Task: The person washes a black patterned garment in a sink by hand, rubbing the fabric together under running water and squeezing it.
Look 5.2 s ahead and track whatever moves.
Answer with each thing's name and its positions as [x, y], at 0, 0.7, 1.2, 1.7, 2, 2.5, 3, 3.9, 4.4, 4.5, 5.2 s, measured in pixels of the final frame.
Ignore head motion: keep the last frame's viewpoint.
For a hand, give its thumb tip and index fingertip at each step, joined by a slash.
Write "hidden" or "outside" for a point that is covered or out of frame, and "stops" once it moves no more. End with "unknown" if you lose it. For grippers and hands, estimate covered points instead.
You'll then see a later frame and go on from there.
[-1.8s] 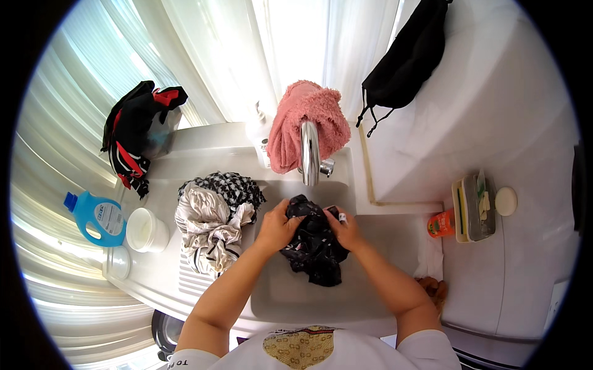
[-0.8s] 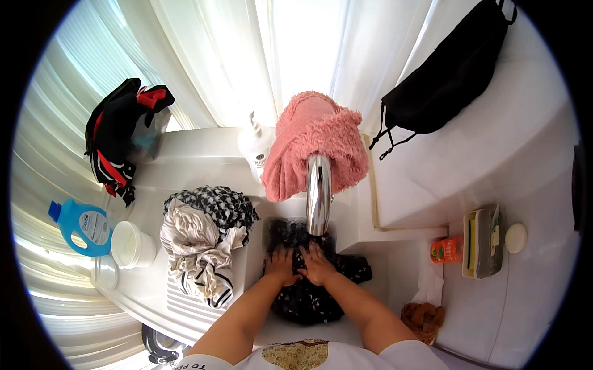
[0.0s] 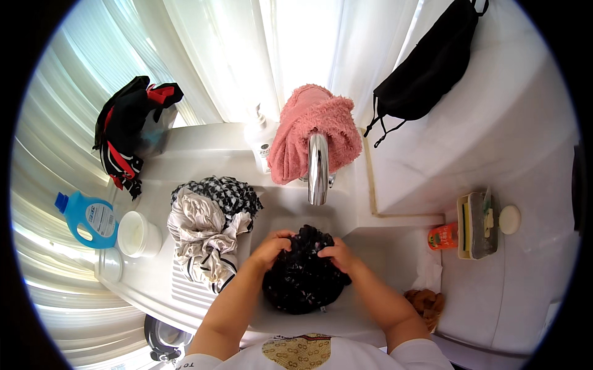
left hand: [289, 247]/[299, 238] [294, 239]/[284, 224] [299, 272]/[293, 260] [291, 260]/[288, 253] [287, 228]/[288, 236] [290, 249]/[289, 234] [308, 274]/[298, 254] [295, 259]/[283, 233] [298, 244]/[290, 230] [295, 238]/[283, 228] [285, 235]/[309, 238]
right hand: [318, 250]/[312, 245] [298, 241]/[304, 225] [309, 287]/[319, 273] [305, 265]/[302, 259] [308, 238]/[311, 230] [309, 248]/[304, 228] [312, 287]/[308, 259] [311, 253]/[308, 228] [301, 249]/[301, 226] [300, 240]/[306, 214] [290, 271]/[293, 252]

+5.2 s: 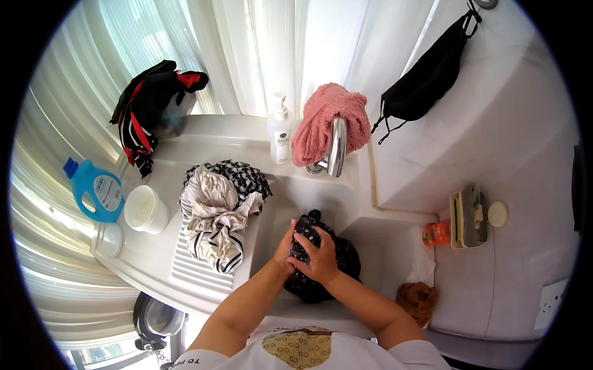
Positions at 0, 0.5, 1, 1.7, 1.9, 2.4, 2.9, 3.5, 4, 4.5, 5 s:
black patterned garment: [317, 259] [310, 263] [310, 262] [320, 259] [320, 264] [316, 248] [318, 262] [314, 263] [325, 259] [327, 244] [315, 256]
left hand: [293, 221]/[315, 227] [296, 226]/[288, 236] [298, 246]/[296, 232] [295, 223]/[315, 232] [303, 228]/[308, 236] [325, 213]/[310, 207] [302, 269]/[302, 232] [292, 256]/[298, 223] [303, 276]/[308, 235] [289, 212]/[298, 210] [298, 238]/[298, 215]
right hand: [295, 254]/[301, 235] [305, 227]/[309, 228] [305, 251]/[309, 223] [292, 256]/[307, 237] [306, 243]/[314, 235] [343, 213]/[336, 220] [305, 270]/[311, 239] [303, 258]/[312, 231] [355, 247]/[337, 232] [373, 237]/[358, 227] [304, 241]/[310, 216]

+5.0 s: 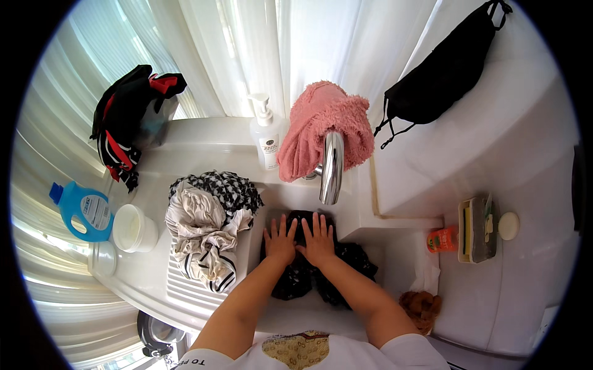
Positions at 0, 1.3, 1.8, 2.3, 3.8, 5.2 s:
black patterned garment: [313, 263] [351, 251] [313, 263] [320, 267] [317, 274] [344, 274]
left hand: [294, 244]/[293, 220] [296, 245]/[299, 232] [296, 235]/[290, 211] [295, 248]/[291, 231] [299, 261]/[295, 221] [372, 282]/[374, 262]
right hand: [301, 247]/[305, 221] [414, 264]/[383, 222] [312, 246]/[316, 221] [306, 253]/[300, 228] [303, 258]/[300, 232] [321, 262]/[330, 234]

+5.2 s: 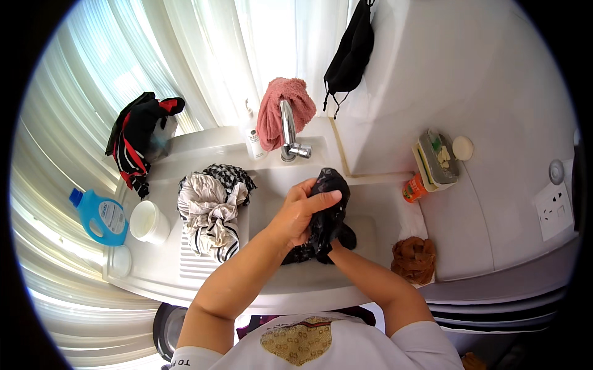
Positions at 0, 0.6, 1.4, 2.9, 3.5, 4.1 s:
black patterned garment: [324, 218] [298, 201] [298, 207] [305, 239] [298, 229] [291, 254]
left hand: [333, 193]/[336, 185] [272, 209]/[296, 221] [266, 200]/[284, 194] [301, 254]/[300, 234] [292, 232]/[296, 216] [273, 241]/[283, 242]
right hand: [308, 222]/[313, 201] [290, 199]/[298, 175] [333, 210]/[310, 211] [307, 218]/[304, 223] [310, 203]/[293, 209] [320, 234]/[302, 237]

